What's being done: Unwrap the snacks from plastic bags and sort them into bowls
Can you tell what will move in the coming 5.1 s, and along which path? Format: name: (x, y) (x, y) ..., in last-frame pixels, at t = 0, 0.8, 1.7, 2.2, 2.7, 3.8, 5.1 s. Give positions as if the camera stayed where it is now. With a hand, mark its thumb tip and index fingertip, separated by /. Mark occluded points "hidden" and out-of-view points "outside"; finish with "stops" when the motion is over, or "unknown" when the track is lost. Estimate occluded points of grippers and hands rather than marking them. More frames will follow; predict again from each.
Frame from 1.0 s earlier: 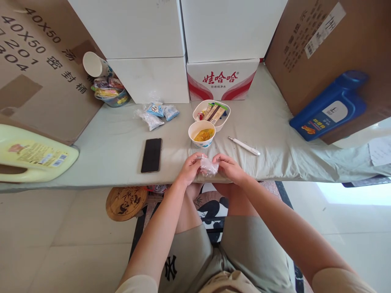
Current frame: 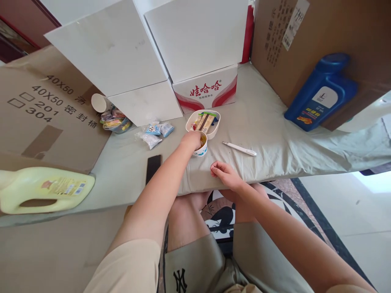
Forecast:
clear plastic wrap: hidden hidden (189, 133) (214, 136) (213, 132) hidden hidden
white paper bowl with blue print: (201, 146) (201, 146) (209, 149) (219, 149) (224, 147) (207, 148) (208, 147)
yellow snack packet: (202, 141) (198, 148) (193, 134) (221, 138) (219, 136) (193, 121) (193, 121)
left hand: (203, 146)/(202, 143) (209, 146)/(206, 145) (193, 138)/(188, 134) (216, 140)/(212, 134) (213, 137)/(207, 133) (211, 157)/(212, 157) (171, 139)/(168, 134)
right hand: (210, 169)/(212, 172) (211, 175)/(210, 177) (214, 172)/(212, 170) (219, 158)/(226, 148) (222, 157)/(225, 152) (211, 159)/(214, 151) (222, 163)/(222, 163)

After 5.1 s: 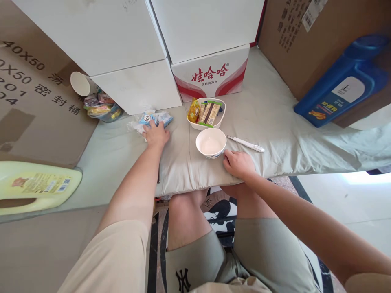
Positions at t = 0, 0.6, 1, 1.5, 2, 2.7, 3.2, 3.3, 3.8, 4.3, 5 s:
white utility knife: (246, 144) (246, 144) (246, 144) (246, 144) (246, 144) (246, 144) (241, 143) (243, 138) (239, 150) (234, 166) (234, 164)
maroon and white snack packet: hidden (155, 133) (157, 134) (139, 135) (189, 155) (194, 146) (196, 155) (196, 158) (199, 174) (195, 163) (198, 157)
clear plastic wrap: hidden (154, 133) (156, 134) (139, 134) (190, 154) (195, 145) (196, 155) (197, 158) (200, 175) (195, 163) (198, 157)
blue and white wrapped snack packet: (148, 119) (148, 119) (148, 119) (149, 127) (149, 131) stops
left hand: (169, 131)/(165, 125) (160, 139)/(152, 132) (160, 140)/(154, 132) (146, 140)/(144, 131) (188, 161)/(190, 152) (196, 156)/(190, 148) unknown
right hand: (226, 159)/(226, 158) (226, 159)/(226, 158) (226, 159)/(226, 158) (227, 158)/(226, 158) (226, 158)/(226, 157) (225, 156)/(224, 159) (238, 143)/(238, 141) (241, 140)/(241, 138) (223, 174)/(220, 171) (222, 168)/(219, 161) (220, 166)/(225, 165)

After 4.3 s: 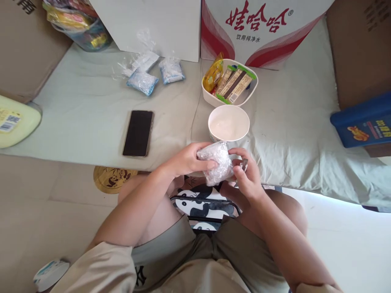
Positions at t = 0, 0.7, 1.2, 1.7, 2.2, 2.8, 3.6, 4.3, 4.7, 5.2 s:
white utility knife: (243, 164) (243, 162) (234, 161) (226, 161) (226, 160) (225, 162) (223, 161) (269, 148) (268, 138) (279, 144)
maroon and white snack packet: (216, 162) (221, 149) (191, 136) (206, 145) (209, 145) (208, 144) (208, 144) (202, 132) (207, 139) (209, 147)
clear plastic wrap: (217, 163) (222, 149) (194, 136) (209, 146) (210, 146) (210, 145) (210, 145) (203, 133) (208, 140) (207, 146)
left hand: (221, 167)/(221, 156) (220, 158)/(215, 136) (192, 137)/(186, 117) (207, 155)/(208, 136) (210, 155)/(210, 136) (211, 153)/(208, 135) (211, 154)/(210, 136) (206, 135)/(197, 122) (207, 146)/(205, 130) (202, 138)/(200, 139)
right hand: (232, 165)/(227, 153) (228, 160)/(233, 160) (231, 159)/(222, 155) (226, 162)/(217, 153) (226, 160)/(221, 152) (225, 161)/(220, 153) (223, 162)/(218, 153) (267, 151)/(263, 137) (270, 140)/(268, 133) (220, 161)/(217, 147)

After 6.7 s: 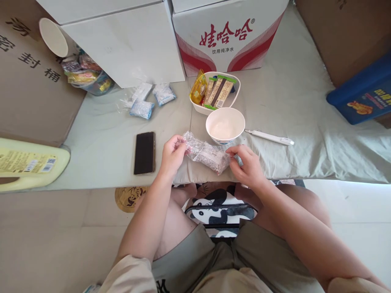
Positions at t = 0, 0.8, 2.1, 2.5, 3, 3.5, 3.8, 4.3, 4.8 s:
clear plastic wrap: (206, 153) (212, 151) stops
left hand: (186, 146)/(186, 144) (190, 148)/(190, 146) (197, 149)/(198, 151) (198, 151)/(198, 151) stops
right hand: (234, 159)/(226, 155) (243, 155)/(237, 156) (233, 161)/(225, 162) stops

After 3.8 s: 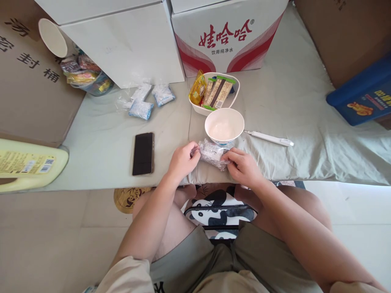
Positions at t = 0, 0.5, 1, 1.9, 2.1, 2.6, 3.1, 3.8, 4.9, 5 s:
left hand: (197, 152)/(199, 153) (197, 152)/(199, 153) (197, 152)/(199, 153) (198, 152)/(199, 153) (197, 152)/(199, 153) (198, 153)/(200, 154) (198, 152)/(200, 154) (186, 146)/(183, 143) (182, 139)/(182, 142) (182, 138)/(180, 142)
right hand: (230, 162)/(221, 164) (230, 162)/(221, 163) (230, 162)/(221, 163) (230, 162)/(222, 164) (230, 162)/(222, 164) (230, 163)/(222, 164) (231, 163)/(222, 164) (240, 150)/(238, 151) (235, 149)/(238, 153) (245, 144)/(246, 146)

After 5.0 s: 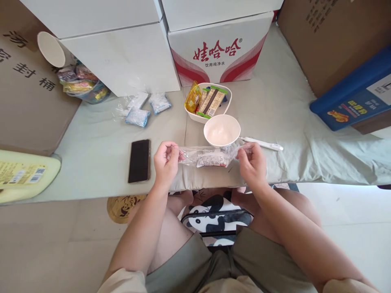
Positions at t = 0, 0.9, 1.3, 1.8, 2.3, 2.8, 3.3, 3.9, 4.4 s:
maroon and white snack packet: (211, 159) (219, 159) (217, 159) (214, 158) (205, 172) (197, 174) (194, 174) (247, 177) (211, 165)
clear plastic wrap: (208, 155) (201, 161) (209, 171) (206, 180) (195, 184) (187, 181) (181, 180) (191, 176) (191, 190)
left hand: (178, 145)/(177, 149) (171, 151)/(170, 154) (206, 166)/(210, 160) (200, 161)/(199, 167) (185, 153)/(186, 155) (176, 152)/(174, 154) (169, 144)/(163, 154) (185, 151)/(181, 154) (207, 181)/(205, 171)
right hand: (239, 150)/(240, 152) (235, 157)/(230, 157) (236, 169)/(231, 173) (224, 165)/(223, 155) (207, 176)/(204, 160) (198, 179)/(201, 171) (192, 186)/(200, 179) (246, 156)/(244, 150) (208, 164)/(209, 153)

